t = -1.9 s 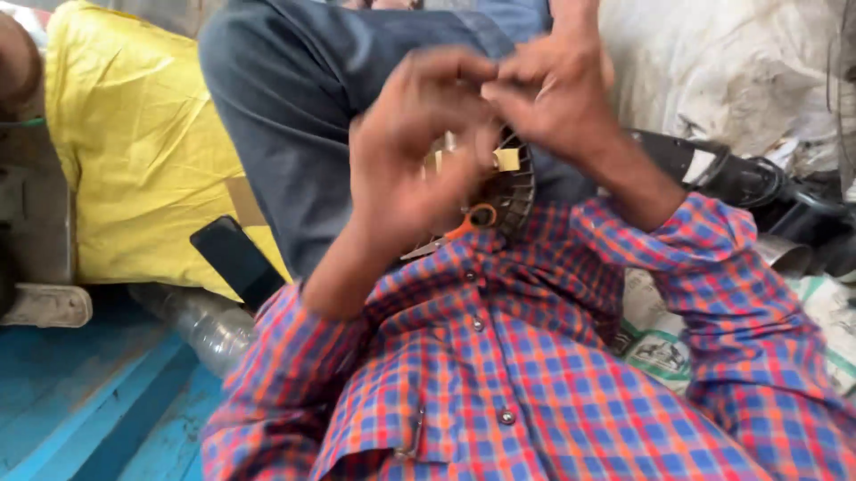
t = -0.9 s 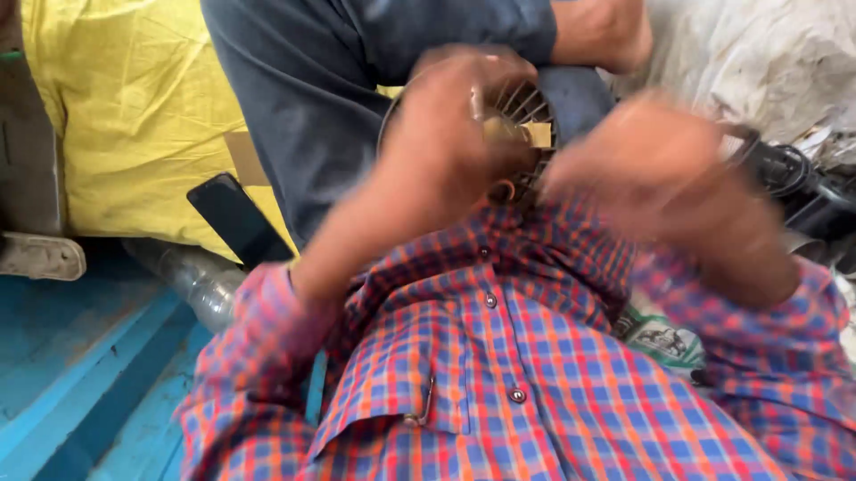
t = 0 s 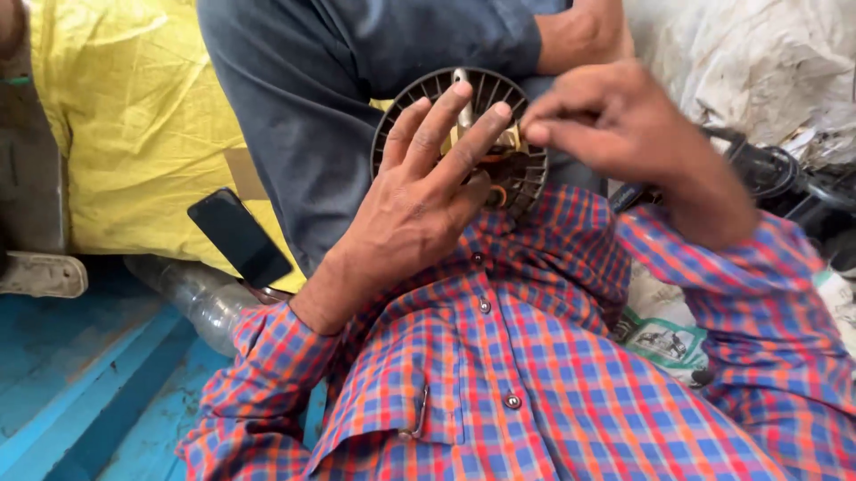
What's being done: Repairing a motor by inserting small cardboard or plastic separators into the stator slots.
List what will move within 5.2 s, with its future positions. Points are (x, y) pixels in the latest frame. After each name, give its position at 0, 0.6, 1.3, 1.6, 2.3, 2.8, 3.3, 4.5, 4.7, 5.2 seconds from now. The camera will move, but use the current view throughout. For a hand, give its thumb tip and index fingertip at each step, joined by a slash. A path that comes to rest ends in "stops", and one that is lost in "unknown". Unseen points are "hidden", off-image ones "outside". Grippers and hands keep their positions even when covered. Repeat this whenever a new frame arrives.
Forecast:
left hand: (485, 196)/(471, 192) (460, 130)/(472, 107) (482, 124)/(482, 105) (506, 98)/(486, 84) (463, 129)/(471, 114) (486, 92)/(465, 81) (518, 80)/(502, 67) (494, 92)/(479, 78) (462, 130)/(469, 116) (464, 108)/(462, 97)
right hand: (537, 138)/(534, 130) (535, 226)/(525, 213) (556, 155)/(544, 154) (511, 74)/(515, 85) (496, 190)/(508, 187) (511, 90)/(515, 91) (536, 42)/(554, 57) (493, 83)/(515, 82) (505, 226)/(512, 212) (494, 155)/(508, 158)

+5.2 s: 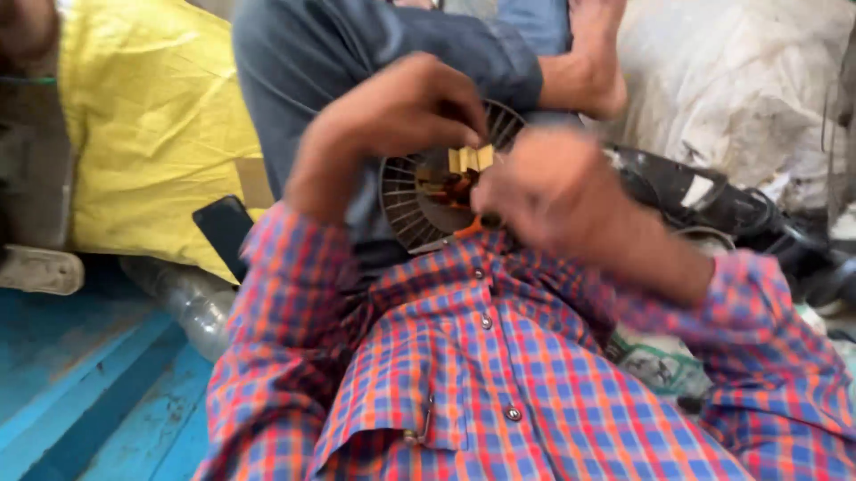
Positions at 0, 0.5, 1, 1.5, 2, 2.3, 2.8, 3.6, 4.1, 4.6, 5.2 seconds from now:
motor stator with yellow separators: (471, 166) (483, 174) (485, 182) (482, 171) (488, 161) (490, 166) (492, 173) (474, 178) (492, 168) (492, 159) (485, 171)
left hand: (475, 135)/(474, 125) (516, 115)/(502, 103) (505, 160)/(502, 151) (498, 202)/(516, 178) (486, 167)/(499, 139) (525, 104)/(496, 100) (504, 180)/(509, 161) (502, 117)/(490, 107) (527, 126)/(510, 112) (502, 189)/(521, 162) (493, 200)/(508, 183)
right hand: (502, 179)/(515, 182) (523, 100)/(528, 97) (511, 117)/(518, 113) (541, 131)/(548, 126) (541, 216)/(537, 208) (519, 104)/(518, 96) (527, 116)/(529, 115) (507, 97)/(516, 102) (529, 99)/(528, 97) (539, 122)/(544, 114) (527, 132)/(536, 125)

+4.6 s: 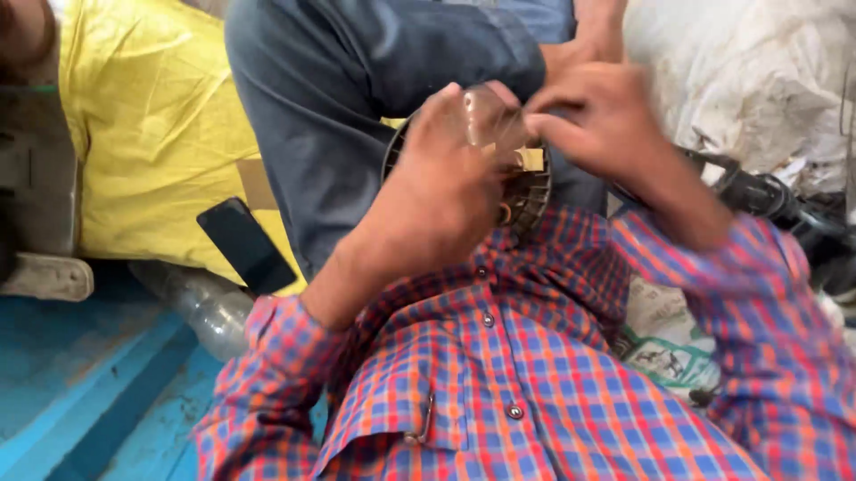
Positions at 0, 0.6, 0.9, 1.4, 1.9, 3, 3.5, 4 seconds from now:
motor stator with yellow separators: (487, 160) (480, 173) (454, 174) (483, 152) (473, 166) (477, 168) (473, 161) (488, 165)
thin copper wire: hidden hidden hidden hidden hidden (577, 130) (582, 109) (601, 152)
left hand: (499, 191)/(518, 163) (490, 203)/(504, 186) (465, 122)/(456, 112) (517, 91)/(494, 81) (501, 165)/(503, 141) (505, 209)/(507, 194) (501, 143)/(501, 123) (525, 219)/(520, 206)
right hand: (536, 116)/(541, 108) (523, 127)/(533, 119) (494, 188)/(498, 192) (516, 60)/(523, 64) (516, 109)/(520, 101) (600, 113)/(620, 90) (605, 92)/(618, 82) (645, 126)/(659, 109)

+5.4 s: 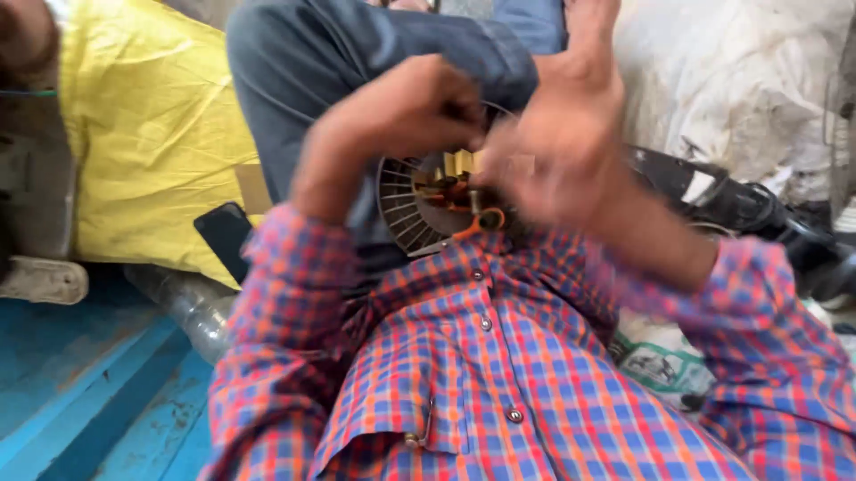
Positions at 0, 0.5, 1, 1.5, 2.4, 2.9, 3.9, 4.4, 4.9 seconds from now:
motor stator with yellow separators: (465, 171) (481, 158) (485, 166) (493, 154) (474, 155) (486, 156) (483, 156) (480, 160) (469, 163)
left hand: (475, 130)/(464, 118) (506, 99)/(492, 85) (509, 138)/(505, 127) (509, 183)/(520, 165) (494, 242)/(501, 219) (488, 201)/(485, 192) (489, 188)/(483, 175) (503, 172)/(506, 122) (486, 115)/(476, 104)
right hand: (511, 143)/(523, 144) (489, 100)/(498, 91) (512, 101)/(526, 98) (537, 126)/(545, 112) (612, 99)/(630, 78) (556, 89)/(554, 84) (506, 104)/(506, 99) (551, 180)/(539, 164) (505, 94)/(521, 83)

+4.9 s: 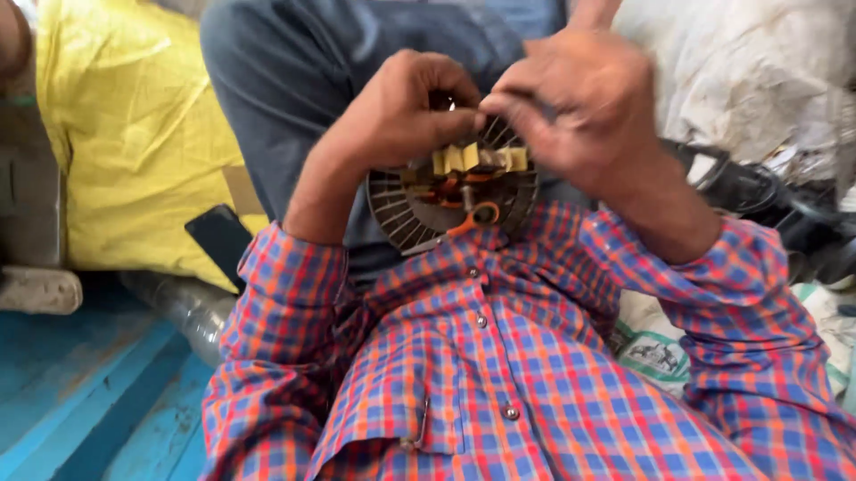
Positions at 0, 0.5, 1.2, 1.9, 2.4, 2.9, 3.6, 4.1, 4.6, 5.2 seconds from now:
motor stator with yellow separators: (465, 166) (465, 177) (465, 178) (466, 161) (454, 127) (472, 155) (475, 151) (468, 141) stops
left hand: (480, 116)/(471, 106) (434, 134)/(440, 117) (482, 128)/(464, 116) (368, 102)/(363, 92) (436, 123)/(435, 109) (459, 163)/(440, 127) (469, 169)/(454, 158) (391, 110)/(394, 90) (413, 108)/(415, 100) (412, 107)/(415, 100)
right hand: (498, 96)/(514, 84) (512, 231)/(504, 218) (487, 101)/(496, 100) (473, 70)/(475, 53) (429, 61)/(433, 50) (460, 89)/(458, 75) stops

